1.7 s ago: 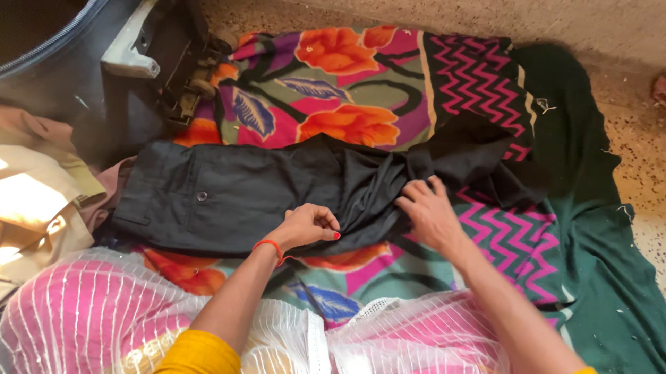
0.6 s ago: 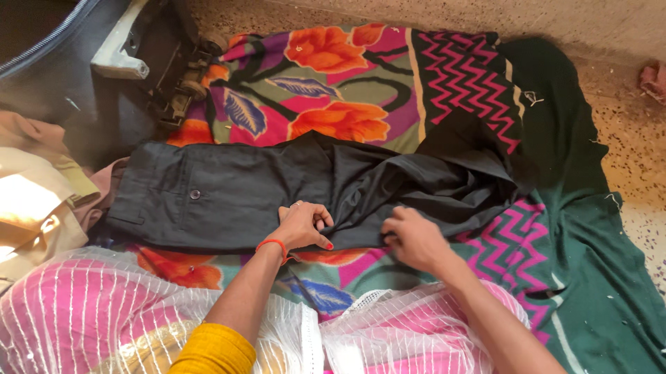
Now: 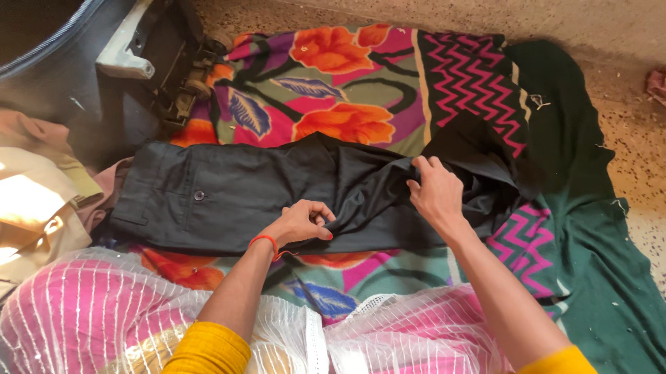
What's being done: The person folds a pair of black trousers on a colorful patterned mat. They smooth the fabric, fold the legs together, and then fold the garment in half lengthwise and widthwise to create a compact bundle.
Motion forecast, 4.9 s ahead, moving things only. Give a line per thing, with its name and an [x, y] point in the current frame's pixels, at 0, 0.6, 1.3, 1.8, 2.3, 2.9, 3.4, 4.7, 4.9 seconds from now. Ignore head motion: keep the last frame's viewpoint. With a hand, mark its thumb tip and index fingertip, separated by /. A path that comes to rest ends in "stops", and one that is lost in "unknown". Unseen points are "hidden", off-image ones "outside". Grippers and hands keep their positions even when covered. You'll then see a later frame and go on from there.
left hand: [328, 238]/[329, 225] [328, 245]/[328, 233] [336, 234]/[331, 230] [341, 237]/[340, 231] [354, 248]/[353, 237] [352, 235]/[330, 185] [334, 203]/[313, 170] [318, 206]/[317, 170] [330, 199]/[316, 168]
right hand: [413, 181]/[418, 169] [482, 214]/[473, 208] [442, 235]/[433, 220] [456, 243]/[455, 239] [448, 226]/[450, 222] [401, 184]/[420, 167] [317, 158]/[326, 151] [313, 196]/[310, 178] [346, 187]/[352, 163]

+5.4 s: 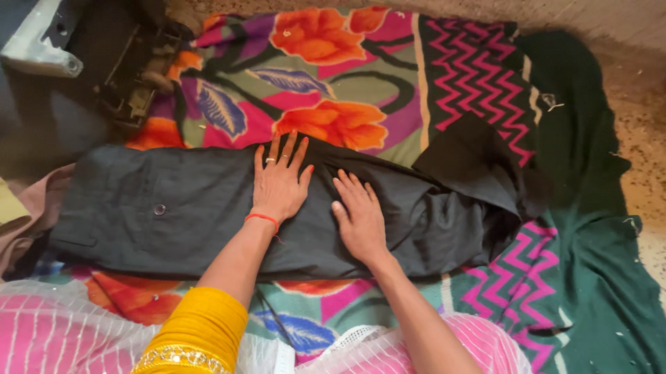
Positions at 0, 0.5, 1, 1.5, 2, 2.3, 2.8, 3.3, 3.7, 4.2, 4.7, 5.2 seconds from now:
left hand: [311, 171]/[304, 139] [314, 166]/[306, 139] [343, 176]/[336, 155] [346, 181]/[339, 156] [354, 173]/[356, 156] [361, 172]/[359, 163] [358, 165]/[360, 153] [353, 164]/[355, 160] [320, 155]/[321, 142] [306, 153]/[311, 150] [298, 158]/[307, 149] [309, 148]/[311, 137]
right hand: [339, 202]/[339, 180] [427, 185]/[425, 179] [490, 204]/[506, 184] [541, 198]/[582, 190] [433, 201]/[435, 186] [431, 194]/[439, 187] [448, 195]/[450, 190] [393, 182]/[397, 169] [404, 184]/[405, 172] [410, 181]/[411, 174] [411, 181]/[413, 175] [417, 183]/[415, 167]

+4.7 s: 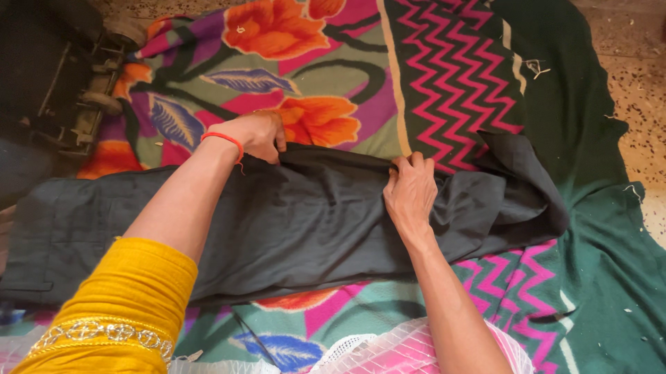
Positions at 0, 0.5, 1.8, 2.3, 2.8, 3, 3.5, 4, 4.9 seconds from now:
left hand: [272, 157]/[281, 146] [280, 146]/[281, 135] [346, 212]/[311, 146] [347, 213]/[311, 147] [346, 213]/[310, 146] [347, 212]/[309, 145] [336, 205]/[311, 146] [369, 210]/[357, 173] [306, 182]/[296, 146]
right hand: [393, 170]/[395, 163] [399, 171]/[395, 154] [358, 273]/[349, 258] [365, 258]/[357, 251] [337, 278]/[332, 267] [341, 275]/[340, 272] [336, 205]/[343, 174] [382, 188]/[405, 163] [337, 191]/[354, 160]

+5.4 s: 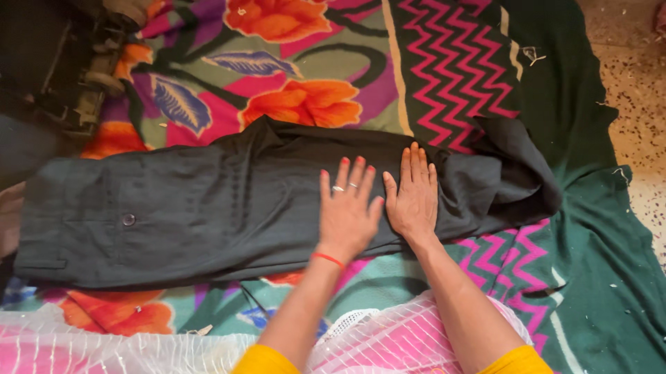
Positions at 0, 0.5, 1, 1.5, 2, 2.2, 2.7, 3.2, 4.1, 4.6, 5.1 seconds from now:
black trousers: [296, 197] [305, 197] [308, 195] [301, 196] [307, 193] [312, 193] [310, 192] [300, 194] [304, 195] [303, 192] [309, 192]
left hand: [375, 198]/[362, 164] [302, 175]/[285, 141] [302, 176]/[287, 143] [353, 209]/[339, 173] [294, 194]/[277, 161] [292, 196]/[279, 161] [315, 190]/[298, 158] [307, 156]/[296, 122] [307, 154]/[292, 121] [316, 197]/[303, 162] [304, 199]/[293, 163]
right hand: [387, 174]/[411, 148] [386, 172]/[408, 147] [346, 181]/[364, 149] [381, 174]/[400, 147] [363, 171]/[385, 145] [295, 192]/[305, 160] [379, 175]/[401, 147] [376, 174]/[396, 146] [386, 174]/[410, 147] [386, 173]/[409, 146] [318, 202]/[328, 168]

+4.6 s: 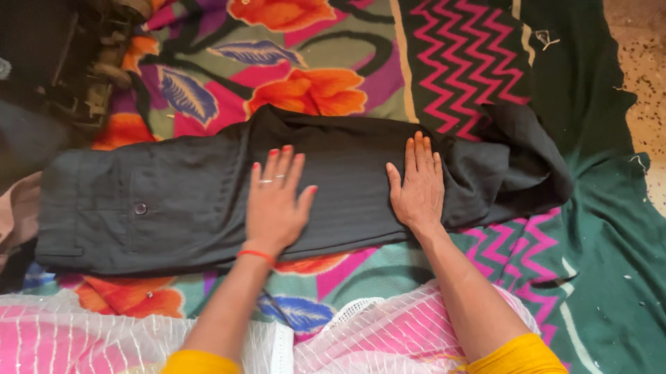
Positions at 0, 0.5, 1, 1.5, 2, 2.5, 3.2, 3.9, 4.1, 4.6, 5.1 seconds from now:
black trousers: [305, 185] [311, 185] [305, 187] [302, 187] [307, 187] [310, 187] [304, 198] [307, 197] [307, 193] [293, 204] [295, 197]
left hand: [318, 190]/[304, 155] [306, 192]/[294, 156] [304, 185]/[289, 152] [319, 193]/[306, 159] [295, 187]/[282, 154] [297, 189]/[285, 154] [362, 147]/[351, 130] [368, 140]/[359, 129] [371, 127]/[358, 115] [298, 134]/[293, 110] [314, 233]/[320, 178]
right hand: [389, 165]/[413, 138] [320, 195]/[330, 161] [386, 171]/[408, 143] [384, 171]/[405, 142] [326, 185]/[335, 154] [378, 162]/[392, 134] [354, 252]/[354, 244] [379, 238]/[382, 222] [401, 228]/[397, 210] [320, 262]/[313, 243] [328, 254]/[317, 241]

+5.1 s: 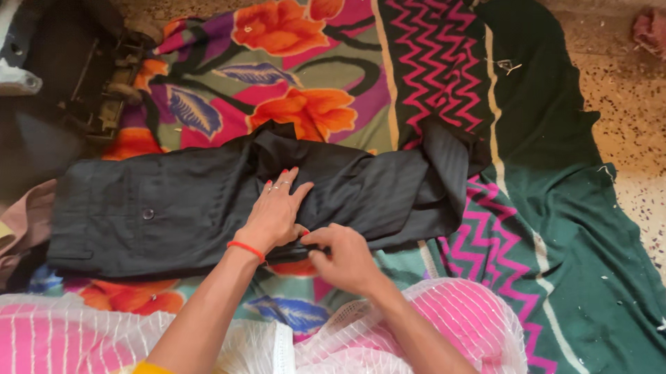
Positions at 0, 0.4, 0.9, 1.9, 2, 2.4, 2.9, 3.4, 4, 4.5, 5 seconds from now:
left hand: [304, 235]/[309, 183] [302, 229]/[324, 166] [305, 246]/[327, 166] [322, 242]/[328, 230] [325, 251]/[327, 232] [325, 246]/[322, 243] [332, 246]/[322, 232] [322, 237]/[331, 220] [311, 258]/[322, 249] [328, 243]/[332, 203] [326, 260]/[330, 171]
right hand: [316, 253]/[306, 241] [410, 186]/[403, 181] [441, 190]/[447, 188] [462, 180]/[485, 174] [491, 180]/[512, 174] [470, 198]/[478, 184] [423, 224]/[419, 215] [445, 204]/[441, 197] [448, 219]/[443, 217] [417, 208]/[413, 203] [444, 212]/[451, 212]

